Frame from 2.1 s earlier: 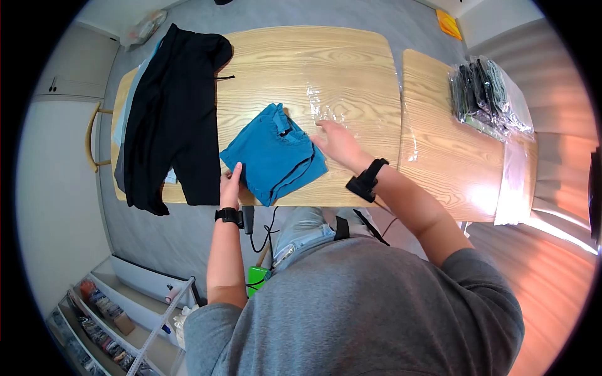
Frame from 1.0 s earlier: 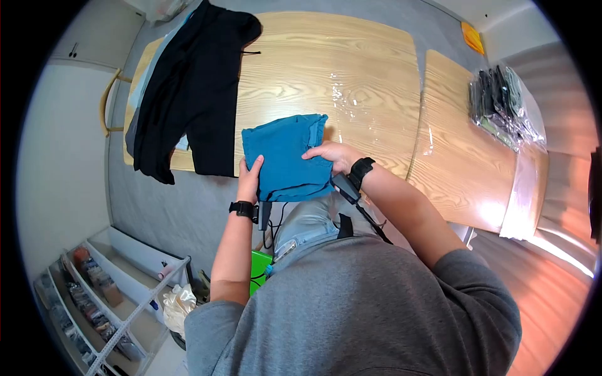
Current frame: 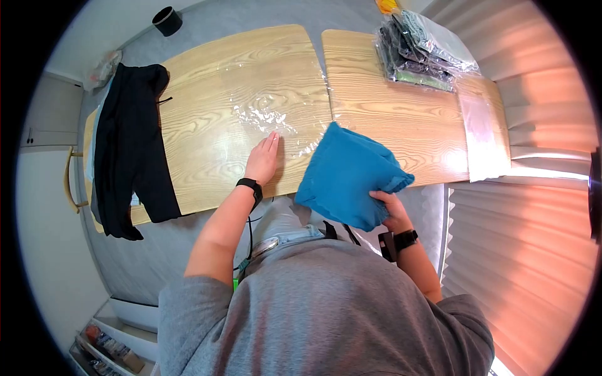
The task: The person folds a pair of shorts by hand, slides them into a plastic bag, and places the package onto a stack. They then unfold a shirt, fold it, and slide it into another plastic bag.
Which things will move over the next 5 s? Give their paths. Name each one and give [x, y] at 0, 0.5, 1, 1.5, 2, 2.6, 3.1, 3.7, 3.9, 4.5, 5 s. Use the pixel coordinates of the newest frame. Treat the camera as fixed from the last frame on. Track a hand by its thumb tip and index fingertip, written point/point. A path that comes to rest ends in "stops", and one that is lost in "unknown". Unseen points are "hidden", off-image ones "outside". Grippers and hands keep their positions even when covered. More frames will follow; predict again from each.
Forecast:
folded teal shorts: [350, 176] [319, 147] [301, 131] [299, 134] [291, 132] [291, 122] [273, 95] [251, 81] [248, 82] [244, 79] [244, 79]
clear plastic bag: [275, 108] [266, 102] [266, 102] [267, 98] [273, 95] [268, 94] [270, 96] [252, 92] stops
left hand: [275, 154]/[276, 133] [269, 158]/[275, 135] [273, 153]/[278, 130] [265, 159]/[268, 138] [257, 157]/[259, 135] [262, 158]/[261, 142] [277, 168]/[279, 149] [261, 174]/[266, 160] [254, 176]/[259, 162] [228, 175]/[232, 177] [221, 143]/[230, 145]
right hand: [371, 189]/[368, 175] [335, 155]/[328, 152] [308, 144]/[306, 140] [333, 134]/[344, 132] [309, 131]/[307, 131] [309, 124]/[301, 125] [277, 110]/[272, 109] [247, 98]/[246, 110] [236, 111]/[239, 125] [227, 112]/[225, 91] [244, 131]/[239, 113]

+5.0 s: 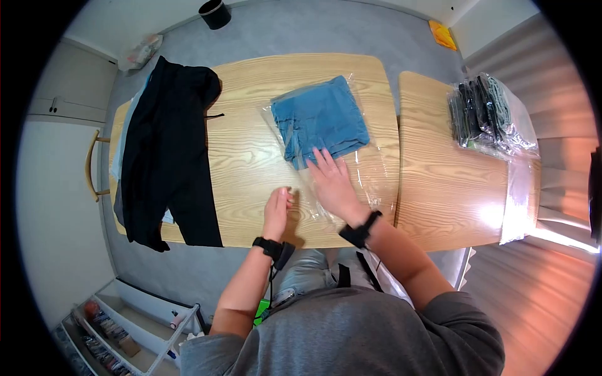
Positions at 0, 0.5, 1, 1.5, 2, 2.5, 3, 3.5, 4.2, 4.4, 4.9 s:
folded teal shorts: [320, 120] [320, 124] [322, 147] [322, 147] [325, 164] [325, 172] [318, 168] [310, 168] [299, 159] stops
clear plastic bag: [329, 143] [328, 148] [327, 163] [327, 163] [327, 163] [326, 169] [319, 166] [313, 166] [301, 159] stops
left hand: [283, 189]/[290, 189] [293, 170]/[294, 180] [269, 197]/[272, 188] [288, 204]/[296, 191] [276, 191]/[287, 203] [273, 186]/[280, 200] [270, 187]/[279, 199] [269, 187]/[278, 200] [301, 171]/[293, 148] [303, 171]/[294, 148] unknown
right hand: [312, 182]/[310, 161] [371, 138]/[376, 144] [386, 170]/[385, 165] [380, 183]/[365, 174] [381, 179]/[372, 186] [381, 176]/[374, 187] [378, 163]/[371, 176] [319, 174]/[318, 156] [304, 165]/[299, 145] stops

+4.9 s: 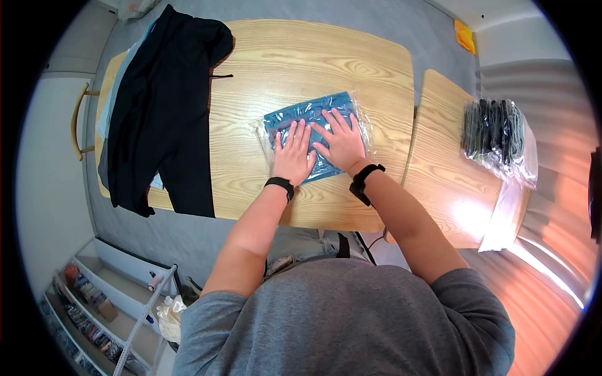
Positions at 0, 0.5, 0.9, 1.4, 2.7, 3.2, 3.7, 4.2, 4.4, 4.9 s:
folded teal shorts: [313, 137] [317, 138] [325, 149] [328, 162] [325, 157] stops
clear plastic bag: [314, 137] [318, 137] [323, 147] [326, 162] [324, 157] stops
right hand: [315, 142]/[314, 122] [372, 144]/[371, 144] [380, 148]/[376, 155] [378, 180]/[382, 173] unknown

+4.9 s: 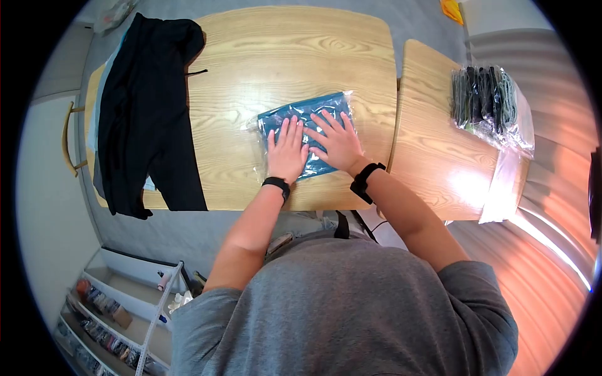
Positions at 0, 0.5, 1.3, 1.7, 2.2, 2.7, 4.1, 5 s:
folded teal shorts: [307, 134] [307, 134] [307, 134] [305, 135] [303, 155] [288, 117] [311, 143] [311, 143]
clear plastic bag: [305, 134] [305, 134] [305, 134] [303, 135] [304, 154] [286, 116] [310, 143] [310, 143]
left hand: [307, 146]/[307, 122] [306, 144]/[301, 119] [276, 139]/[275, 121] [291, 180]/[292, 162] [259, 162]/[264, 154] [248, 147]/[243, 130] [315, 157]/[312, 130] [306, 153]/[302, 123]
right hand: [313, 146]/[307, 127] [312, 143]/[307, 125] [334, 149]/[333, 129] [334, 150]/[334, 130] [357, 175]/[355, 141] [332, 131]/[345, 110] [319, 158]/[318, 138] [317, 153]/[315, 133]

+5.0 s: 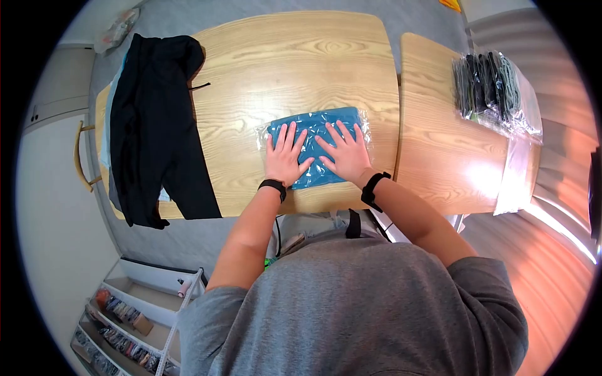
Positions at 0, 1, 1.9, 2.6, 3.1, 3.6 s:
folded teal shorts: [315, 148] [315, 148] [315, 148] [324, 152] [454, 159] [547, 117]
clear plastic bag: [315, 148] [315, 148] [315, 148] [323, 151] [453, 157] [546, 115]
left hand: [312, 156]/[305, 128] [313, 151]/[312, 127] [299, 150]/[298, 124] [287, 161]/[278, 159] [420, 163]/[414, 152] [533, 110]/[528, 90]
right hand: [322, 155]/[319, 136] [321, 150]/[317, 131] [335, 148]/[338, 121] [358, 157]/[362, 152] [485, 181]/[481, 171] [561, 145]/[561, 133]

